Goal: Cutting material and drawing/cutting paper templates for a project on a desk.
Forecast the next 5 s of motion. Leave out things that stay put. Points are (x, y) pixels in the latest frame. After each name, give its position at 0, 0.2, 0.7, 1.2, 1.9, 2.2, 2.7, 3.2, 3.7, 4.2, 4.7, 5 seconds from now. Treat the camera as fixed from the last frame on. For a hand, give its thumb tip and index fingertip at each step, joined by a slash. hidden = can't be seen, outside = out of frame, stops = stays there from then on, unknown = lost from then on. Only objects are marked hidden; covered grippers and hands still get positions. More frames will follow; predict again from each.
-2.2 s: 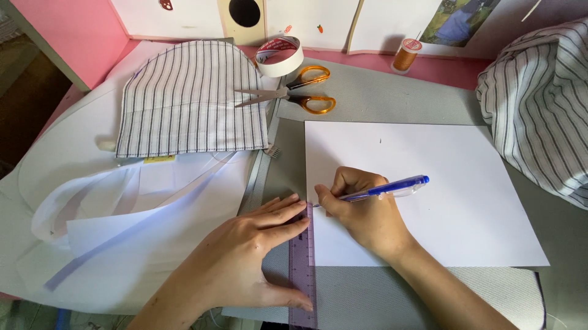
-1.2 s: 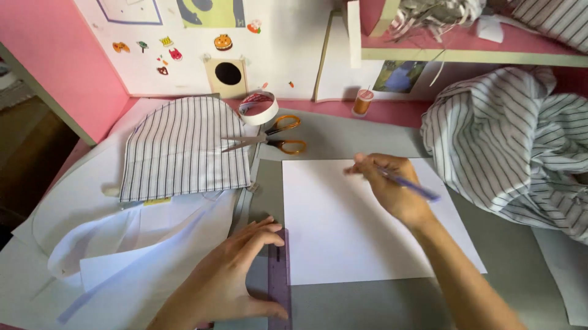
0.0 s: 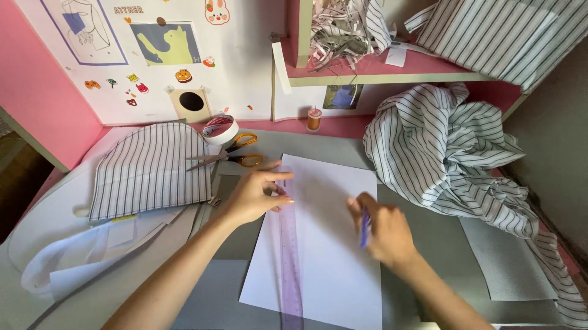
purple transparent ruler: (289, 249) (290, 237) (295, 211) (295, 201) (295, 198) (296, 198) (295, 201) (294, 202) (292, 206) (292, 214) (287, 229) (273, 253)
blue ballpoint pen: (365, 227) (382, 163) (347, 141) (338, 138) (337, 138) (337, 138) (332, 139) (327, 141) (318, 148) (314, 175) (345, 192) (344, 189)
left hand: (291, 202)/(294, 172) (301, 196)/(305, 175) (297, 215)/(306, 162) (292, 219)/(304, 165) (293, 220)/(305, 164) (293, 220)/(305, 164) (294, 221)/(304, 165) (293, 222)/(305, 164) (292, 222)/(304, 162) (291, 223)/(302, 168) (292, 227)/(301, 172) (278, 259)/(291, 195)
right hand: (350, 206)/(354, 208) (361, 150)/(352, 156) (325, 142)/(323, 148) (319, 144)/(319, 154) (317, 145)/(318, 154) (317, 146)/(319, 155) (313, 148)/(316, 153) (311, 151)/(315, 155) (306, 154)/(309, 156) (298, 184)/(305, 192) (321, 191)/(315, 205) (319, 191)/(316, 203)

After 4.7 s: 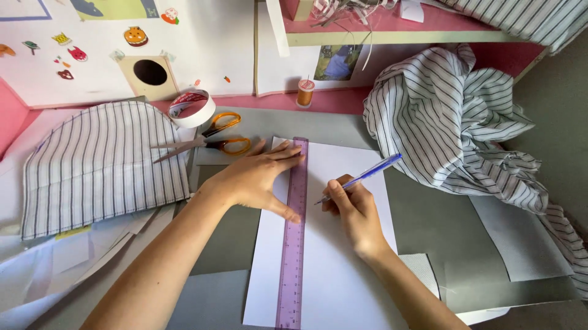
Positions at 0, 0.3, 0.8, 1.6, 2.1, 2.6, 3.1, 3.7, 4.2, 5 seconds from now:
purple transparent ruler: (294, 227) (284, 260) (279, 279) (292, 277) (292, 276) (293, 276) stops
blue ballpoint pen: (360, 178) (359, 175) (350, 157) (365, 156) (361, 156) (349, 161) (338, 181) (335, 182) (325, 189) (336, 258)
left hand: (302, 226)/(304, 156) (294, 270)/(297, 186) (283, 306)/(290, 210) (293, 308)/(296, 213) (293, 306)/(296, 213) (294, 308)/(297, 213) (296, 310)/(300, 214) (295, 309)/(298, 213) (295, 308)/(298, 213) (297, 308)/(295, 218)
right hand: (333, 179)/(324, 195) (330, 179)/(324, 193) (323, 157)/(316, 171) (336, 156)/(334, 168) (333, 157)/(332, 169) (316, 172)/(320, 185) (310, 189)/(312, 200) (307, 191)/(311, 200) (303, 198)/(308, 207) (305, 282)/(310, 295)

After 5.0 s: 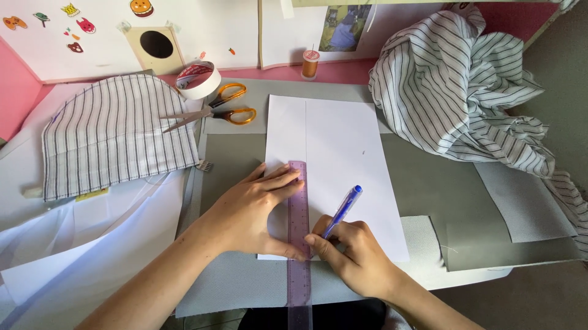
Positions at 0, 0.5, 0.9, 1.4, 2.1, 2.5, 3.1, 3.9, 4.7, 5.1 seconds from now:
white sheet of paper: (327, 171) (327, 171) (327, 171) (327, 171) (327, 171) (327, 171) (327, 171) (327, 171) (327, 171) (336, 192)
purple transparent ruler: (299, 240) (297, 241) (298, 201) (317, 149) (316, 138) (316, 139) (315, 140) (316, 140) (251, 170) (199, 184)
blue ballpoint pen: (339, 215) (356, 199) (358, 224) (371, 85) (354, 93) (353, 94) (354, 94) (352, 93) (359, 87) (373, 83)
left hand: (302, 263)/(300, 183) (299, 267)/(300, 179) (291, 196)/(308, 140) (321, 171)/(320, 120) (314, 174)/(319, 121) (313, 174)/(318, 121) (314, 173)/(319, 121) (314, 173)/(319, 120) (287, 150)/(282, 133) (312, 182)/(281, 145)
right hand: (309, 238)/(315, 251) (327, 211)/(327, 228) (330, 239)/(337, 253) (345, 87)/(342, 96) (331, 97)/(334, 105) (331, 98)/(333, 106) (332, 98)/(334, 107) (332, 98)/(334, 108) (347, 86)/(354, 82) (363, 86)/(364, 76)

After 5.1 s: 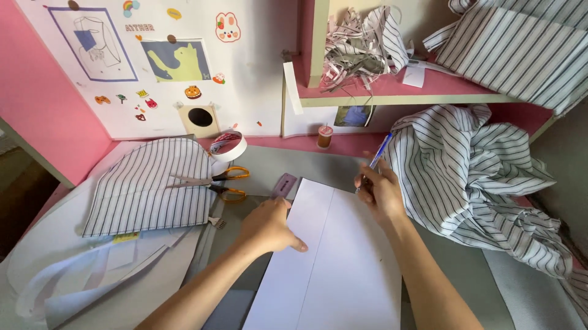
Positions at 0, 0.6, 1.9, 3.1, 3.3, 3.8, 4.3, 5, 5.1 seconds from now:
white sheet of paper: (331, 261) (269, 222) (213, 158) (189, 92) (198, 97) (210, 104) (211, 103) (209, 100) (208, 99)
blue ballpoint pen: (374, 162) (358, 165) (329, 181) stops
orange-handled scissors: (210, 182) (210, 182) (312, 174) (271, 225) (269, 228) (269, 230) (272, 230) stops
left hand: (306, 251)/(286, 210) (239, 201)/(238, 182) (181, 164)/(158, 147) (178, 162)/(150, 141) (182, 163)/(156, 142) stops
right hand: (364, 165)/(366, 156) (368, 166)/(374, 160) (313, 181)/(303, 189) (263, 252)/(261, 231) (259, 252)/(257, 233) (258, 253)/(256, 234) (260, 255)/(259, 235) stops

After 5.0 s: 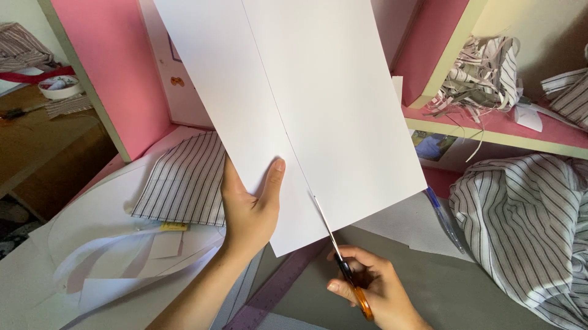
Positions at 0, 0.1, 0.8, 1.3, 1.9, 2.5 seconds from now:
white sheet of paper: (300, 101) (299, 100) (298, 97) (320, 114) (319, 117) (327, 120)
left hand: (280, 166)/(257, 137) (279, 166)/(256, 137) (282, 168)/(257, 136) (300, 181)/(278, 149) stops
right hand: (328, 284)/(327, 258) (327, 284)/(328, 259) (326, 284)/(328, 261) (331, 281)/(336, 261) (328, 279)/(332, 261) (331, 289)/(367, 276)

